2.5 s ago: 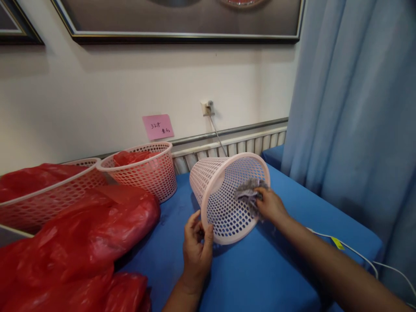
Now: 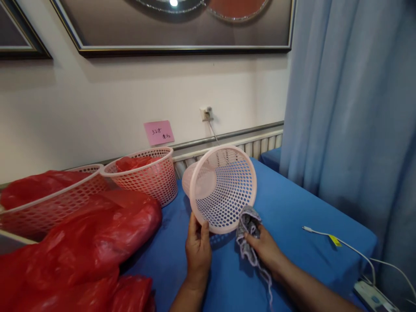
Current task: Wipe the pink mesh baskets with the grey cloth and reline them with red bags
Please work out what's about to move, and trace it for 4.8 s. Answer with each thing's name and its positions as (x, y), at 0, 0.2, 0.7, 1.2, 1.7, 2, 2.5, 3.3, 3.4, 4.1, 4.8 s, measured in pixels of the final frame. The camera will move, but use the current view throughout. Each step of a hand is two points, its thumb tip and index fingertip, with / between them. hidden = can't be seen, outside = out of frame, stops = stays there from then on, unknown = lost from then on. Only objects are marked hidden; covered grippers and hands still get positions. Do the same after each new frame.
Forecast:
pink mesh basket: (221, 189) (219, 188) (229, 181) (226, 191) (211, 186) (194, 182) (197, 204) (199, 191) stops
grey cloth: (249, 231) (231, 249) (201, 215) (246, 206) (270, 201) (248, 218) (254, 220) (263, 234) stops
left hand: (203, 220)/(194, 207) (204, 219)/(197, 207) (199, 226)/(205, 211) (210, 221)/(202, 207) (191, 217)/(180, 207) (167, 204)/(159, 198) (150, 195)/(149, 196) unknown
right hand: (245, 231)/(245, 221) (232, 251)/(232, 231) (222, 223)/(207, 211) unknown

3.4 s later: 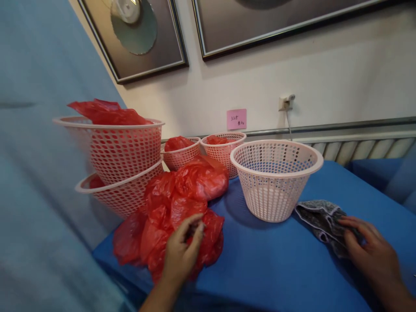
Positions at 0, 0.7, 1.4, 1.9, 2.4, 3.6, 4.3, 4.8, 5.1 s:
empty red plastic bag: (184, 212) (182, 212) (237, 219) (264, 222) (254, 219) (256, 232) (195, 183) (246, 136) (269, 137)
left hand: (205, 224)/(202, 215) (178, 215)/(177, 204) (255, 273)/(265, 252) (232, 219)/(215, 201) (188, 200)/(177, 196) (222, 210)/(221, 204) unknown
right hand: (345, 231)/(339, 224) (324, 247)/(316, 239) unknown

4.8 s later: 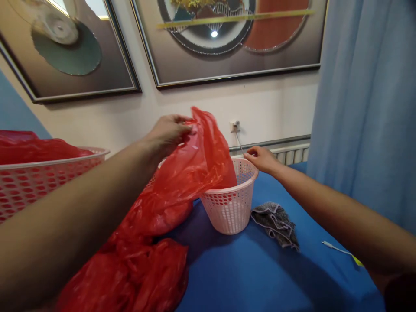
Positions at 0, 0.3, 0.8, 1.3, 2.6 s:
empty red plastic bag: (198, 165) (219, 163) (227, 169) (223, 164) (224, 171)
left hand: (191, 126)/(194, 125) (227, 138)/(229, 128) (201, 166)/(194, 157) (183, 164)/(180, 155) (213, 200)/(219, 197)
right hand: (242, 157)/(245, 156) (232, 145)/(244, 129) (256, 161)/(257, 161) (255, 157)/(257, 156) (268, 181)/(263, 184)

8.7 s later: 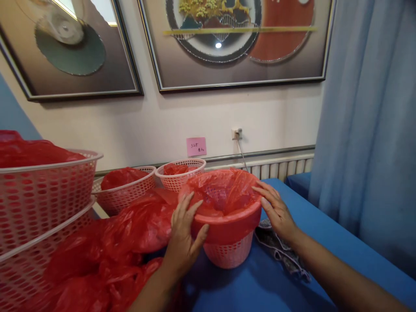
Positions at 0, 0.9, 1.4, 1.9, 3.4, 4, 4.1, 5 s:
pink mesh basket: (226, 232) (226, 229) (224, 230) (240, 201) (270, 172) (276, 175) stops
empty red plastic bag: (223, 203) (224, 206) (222, 223) (241, 174) (269, 157) (276, 159) stops
pink mesh basket: (179, 174) (179, 174) (179, 174) (179, 174) (179, 174) (179, 174) (179, 174) (212, 177)
left hand: (206, 225)/(201, 204) (197, 241)/(185, 225) (193, 272)/(178, 242) (217, 268)/(213, 245) (234, 268)/(240, 264) (236, 274)/(240, 262) (234, 274)/(235, 258) unknown
right hand: (263, 199)/(256, 186) (254, 230)/(242, 219) (264, 263)/(253, 258) (266, 180)/(268, 179) (275, 166)/(274, 158) (235, 254)/(233, 251) (236, 252)/(235, 252) (240, 239)/(239, 238)

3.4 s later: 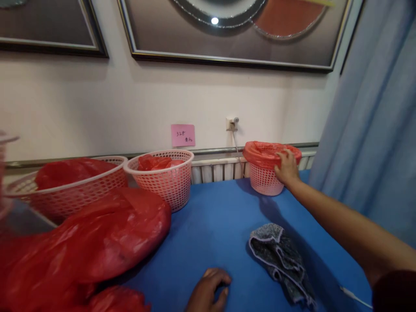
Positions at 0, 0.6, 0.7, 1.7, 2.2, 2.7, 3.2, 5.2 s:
pink mesh basket: (162, 179) (162, 179) (162, 179) (186, 182) (199, 184) (230, 217) (228, 218) (247, 223)
filled red plastic bag: (156, 166) (156, 166) (156, 166) (156, 166) (199, 185) (230, 207) (238, 209) (229, 212)
left hand: (224, 296)/(232, 290) (227, 308)/(233, 289) (225, 309)/(226, 283) unknown
right hand: (276, 166)/(275, 156) (226, 277)/(223, 272) (228, 274)/(226, 271) (234, 256)/(232, 253) (249, 232)/(242, 223) (251, 249)/(251, 222) (254, 248)/(251, 219) (256, 243)/(254, 220)

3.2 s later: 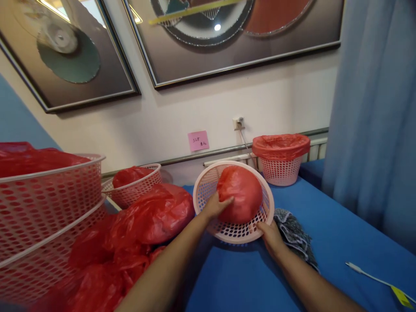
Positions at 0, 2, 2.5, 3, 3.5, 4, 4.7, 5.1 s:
grey cloth: (294, 237) (294, 237) (294, 237) (294, 237) (294, 237) (278, 226) (294, 217) (229, 205)
pink mesh basket: (233, 202) (251, 206) (245, 199) (243, 200) (237, 195) (226, 195) (234, 201) (235, 199)
filled red plastic bag: (240, 194) (229, 195) (183, 160) (185, 180) (180, 178) stops
left hand: (236, 200)/(231, 191) (211, 177)/(210, 176) (173, 147)/(172, 147) (186, 168)/(183, 165) (237, 209)/(227, 196) (228, 216)/(227, 211) (225, 233)/(228, 226) (224, 237)/(227, 228)
right hand: (255, 224)/(255, 203) (258, 221)/(259, 204) (259, 219)/(262, 206) (258, 219)/(264, 206) (247, 229)/(261, 211) (276, 236)/(273, 218) (288, 225)/(296, 210) (238, 225)/(231, 204)

